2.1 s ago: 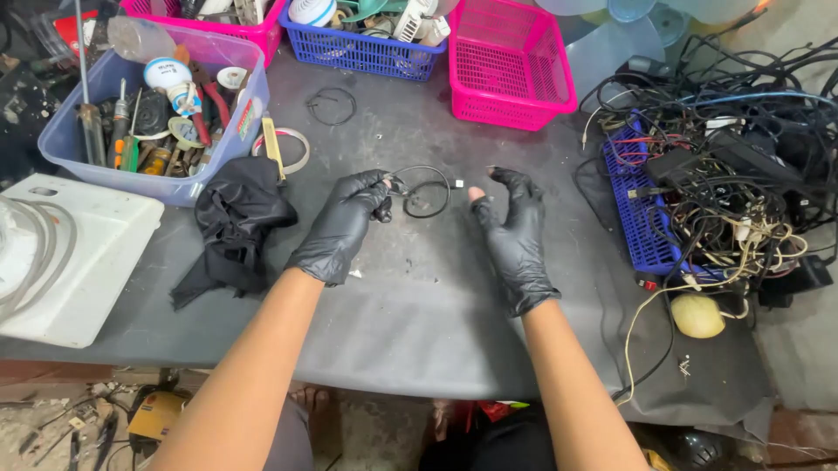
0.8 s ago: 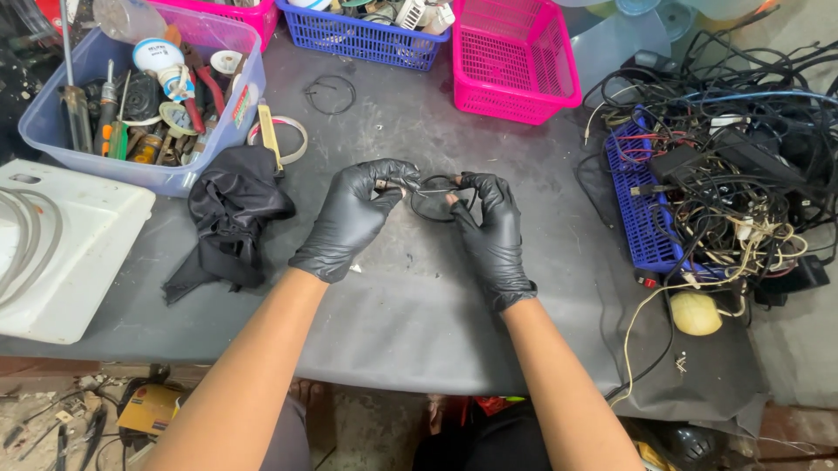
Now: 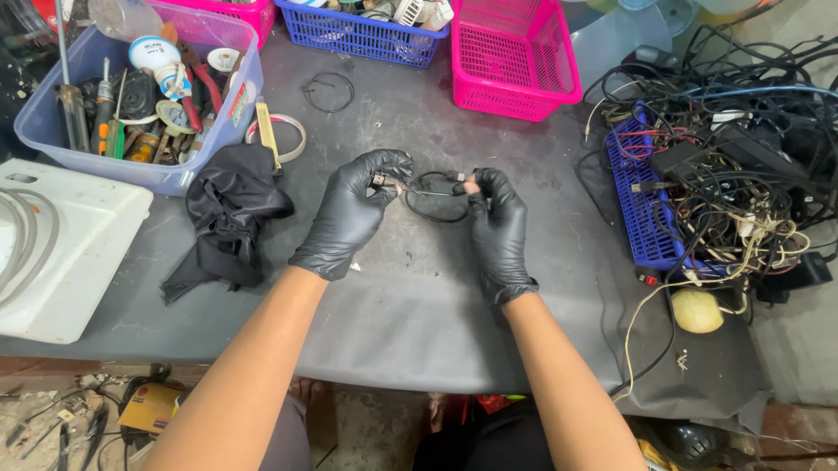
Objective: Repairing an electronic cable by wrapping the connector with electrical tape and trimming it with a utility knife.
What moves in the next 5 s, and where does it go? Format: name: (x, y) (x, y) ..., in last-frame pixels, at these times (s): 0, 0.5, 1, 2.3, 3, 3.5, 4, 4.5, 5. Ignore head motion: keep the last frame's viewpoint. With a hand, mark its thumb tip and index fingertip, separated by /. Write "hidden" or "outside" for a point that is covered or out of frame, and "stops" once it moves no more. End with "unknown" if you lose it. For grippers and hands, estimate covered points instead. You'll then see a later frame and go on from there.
left hand: (404, 187)/(409, 162) (401, 178)/(402, 155) (400, 177)/(400, 156) (398, 175)/(398, 155) (404, 171)/(408, 165) (403, 192)/(408, 190) (413, 199)/(429, 176) (410, 194)/(409, 208) (397, 162)/(398, 182)
right hand: (469, 183)/(466, 182) (486, 196)/(477, 201) (468, 205)/(461, 198) (443, 212)/(437, 192) (452, 184)/(448, 175) (438, 202)/(455, 150) (449, 188)/(445, 179) (429, 190)/(441, 175) (435, 184)/(441, 172)

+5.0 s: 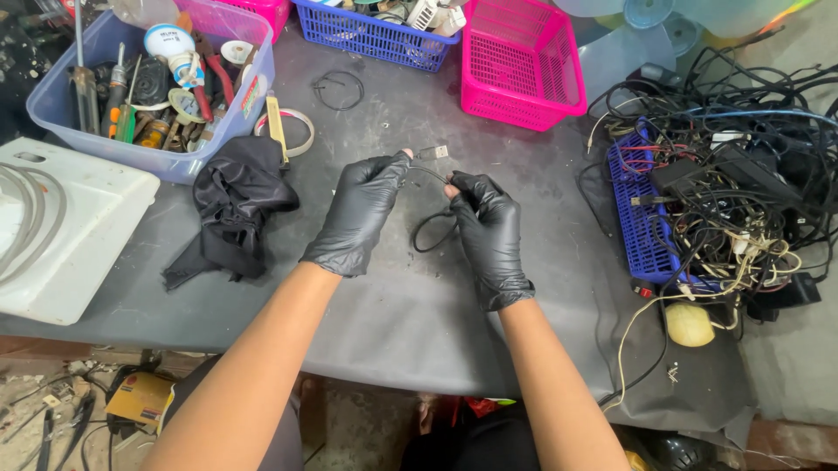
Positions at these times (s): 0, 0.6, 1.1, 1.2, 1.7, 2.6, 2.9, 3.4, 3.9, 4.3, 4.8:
short black USB cable: (432, 194) (428, 209) (411, 204) (412, 198) (439, 188) (446, 183) (426, 180) (427, 190) stops
left hand: (406, 162)/(405, 182) (400, 183)/(394, 196) (405, 155)/(402, 178) (400, 151)/(404, 169) (456, 237)/(430, 131) (391, 198)/(395, 193) (394, 165)/(394, 157) (420, 190)/(425, 142) (416, 173)/(432, 163) (421, 178)/(433, 183) (413, 168)/(430, 163)
right hand: (443, 186)/(449, 175) (443, 194)/(440, 183) (423, 186)/(423, 177) (430, 179)/(427, 172) (453, 174)/(451, 171) (480, 167)/(473, 171) (451, 178)/(451, 176) (445, 183)/(442, 179) (433, 193)/(450, 159) (416, 225)/(426, 163) (404, 221)/(417, 174)

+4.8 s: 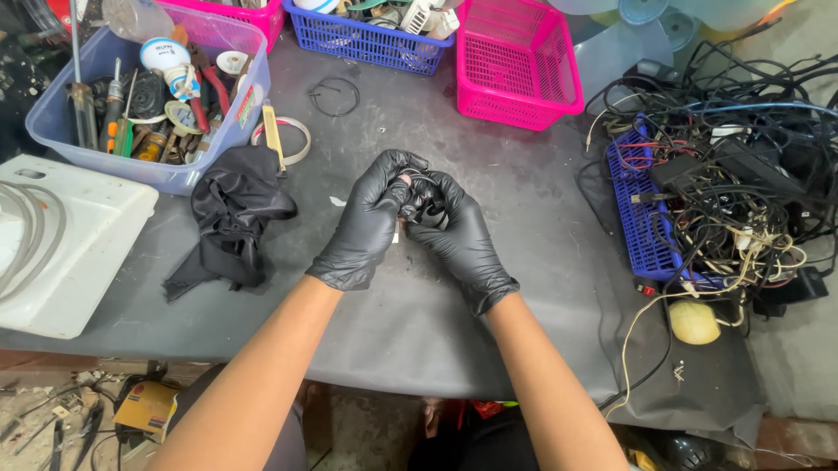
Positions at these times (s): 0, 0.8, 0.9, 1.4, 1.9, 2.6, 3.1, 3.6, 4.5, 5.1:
short black USB cable: (419, 200) (415, 192) (413, 192) (420, 189) (418, 190) (415, 196) (418, 199) (440, 189) (433, 195) (441, 205)
left hand: (408, 172)/(423, 168) (396, 160)/(421, 159) (390, 160)/(414, 157) (404, 177)/(414, 148) (419, 171)/(430, 157) (401, 168)/(418, 158) (412, 169)/(429, 170) (429, 192)/(441, 180) (428, 197)/(445, 183) (425, 210)/(442, 201)
right hand: (400, 226)/(412, 178) (426, 175)/(416, 184) (404, 188)/(411, 175) (422, 187)/(427, 176) (415, 179)/(420, 170) (411, 192)/(414, 186) (422, 199)/(430, 193) (450, 182)/(456, 178) (436, 193)/(441, 187) (448, 187)/(449, 189)

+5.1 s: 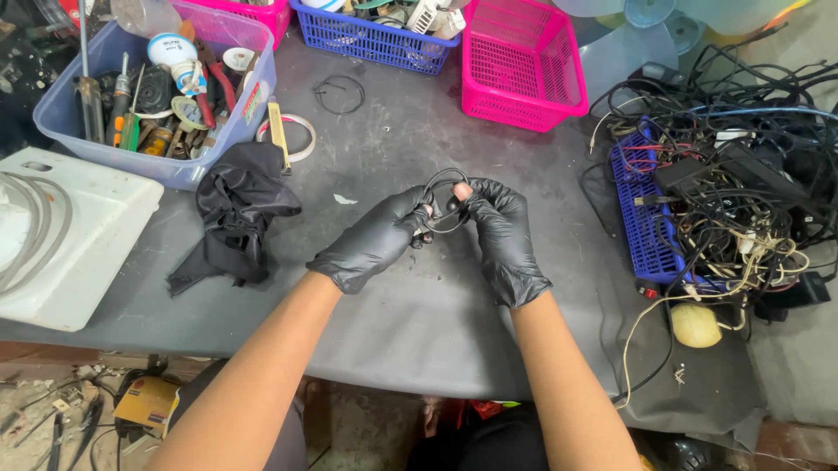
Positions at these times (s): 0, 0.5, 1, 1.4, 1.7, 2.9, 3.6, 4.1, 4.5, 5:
short black USB cable: (444, 203) (442, 203) (441, 201) (442, 202) (439, 190) (431, 187) (450, 170) (450, 186) (412, 198) (414, 206)
left hand: (428, 208)/(445, 199) (422, 207)/(441, 204) (419, 202)/(435, 210) (421, 210)/(434, 213) (418, 186)/(426, 194) (417, 176)/(418, 188) (374, 154)/(382, 172) (406, 193)/(404, 162) (385, 160)/(396, 160) (406, 164)/(423, 165)
right hand: (451, 185)/(453, 187) (453, 178)/(447, 183) (453, 195)/(455, 185) (448, 183)/(451, 179) (461, 185)/(469, 173) (443, 183)/(452, 175) (501, 173)/(499, 171) (495, 169)/(493, 163) (495, 171)/(517, 160) (425, 189)/(416, 190)

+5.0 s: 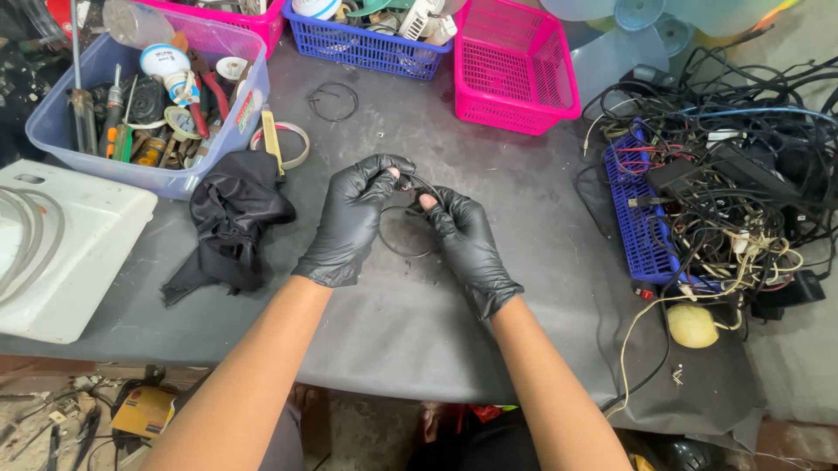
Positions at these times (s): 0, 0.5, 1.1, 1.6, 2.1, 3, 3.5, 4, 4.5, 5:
short black USB cable: (407, 212) (415, 217) (397, 183) (415, 184) (418, 190) (424, 193) (426, 193) (405, 187) (388, 188) (370, 194)
left hand: (398, 170)/(415, 172) (413, 193)/(418, 193) (371, 149)/(382, 139) (385, 152)/(394, 175) (408, 171)/(413, 157) (397, 164)/(409, 148) (414, 173)/(421, 183) (366, 140)/(385, 159) (379, 144)/(394, 150) (337, 131)/(345, 149)
right hand: (418, 195)/(409, 196) (417, 202)/(411, 204) (413, 197)/(411, 187) (428, 187)/(423, 179) (438, 183)/(434, 174) (440, 179)/(441, 179) (429, 179)/(426, 175) (418, 196)/(421, 196) (406, 218)/(401, 200) (414, 211)/(408, 177)

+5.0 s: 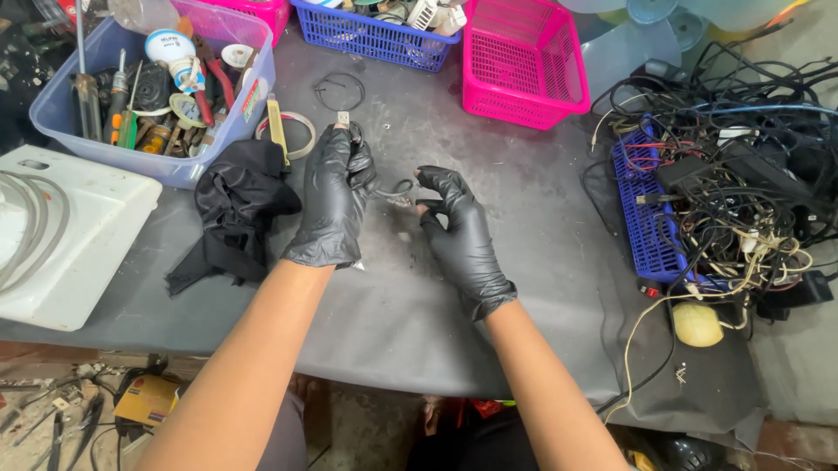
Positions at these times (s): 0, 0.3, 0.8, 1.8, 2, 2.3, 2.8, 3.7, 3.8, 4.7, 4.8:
short black USB cable: (377, 188) (373, 192) (409, 205) (374, 168) (385, 177) (388, 182) (380, 180) (402, 201) (404, 203) (316, 170) (296, 163)
left hand: (345, 124)/(353, 143) (343, 125)/(353, 145) (393, 147)/(390, 168) (377, 142)/(369, 138) (388, 151)/(387, 140) (386, 143)/(394, 150) (387, 154)/(387, 151) (406, 199)/(405, 180) (402, 204)/(403, 186) (280, 184)/(283, 184) (272, 181)/(277, 176)
right hand: (421, 207)/(416, 172) (408, 210)/(415, 188) (428, 198)/(433, 178) (388, 196)/(393, 187) (391, 194)/(392, 192) (396, 210)/(404, 218) (385, 221)/(383, 221) (439, 225)/(428, 220) (438, 224)/(428, 219) (359, 167)/(339, 143) (330, 155)/(307, 133)

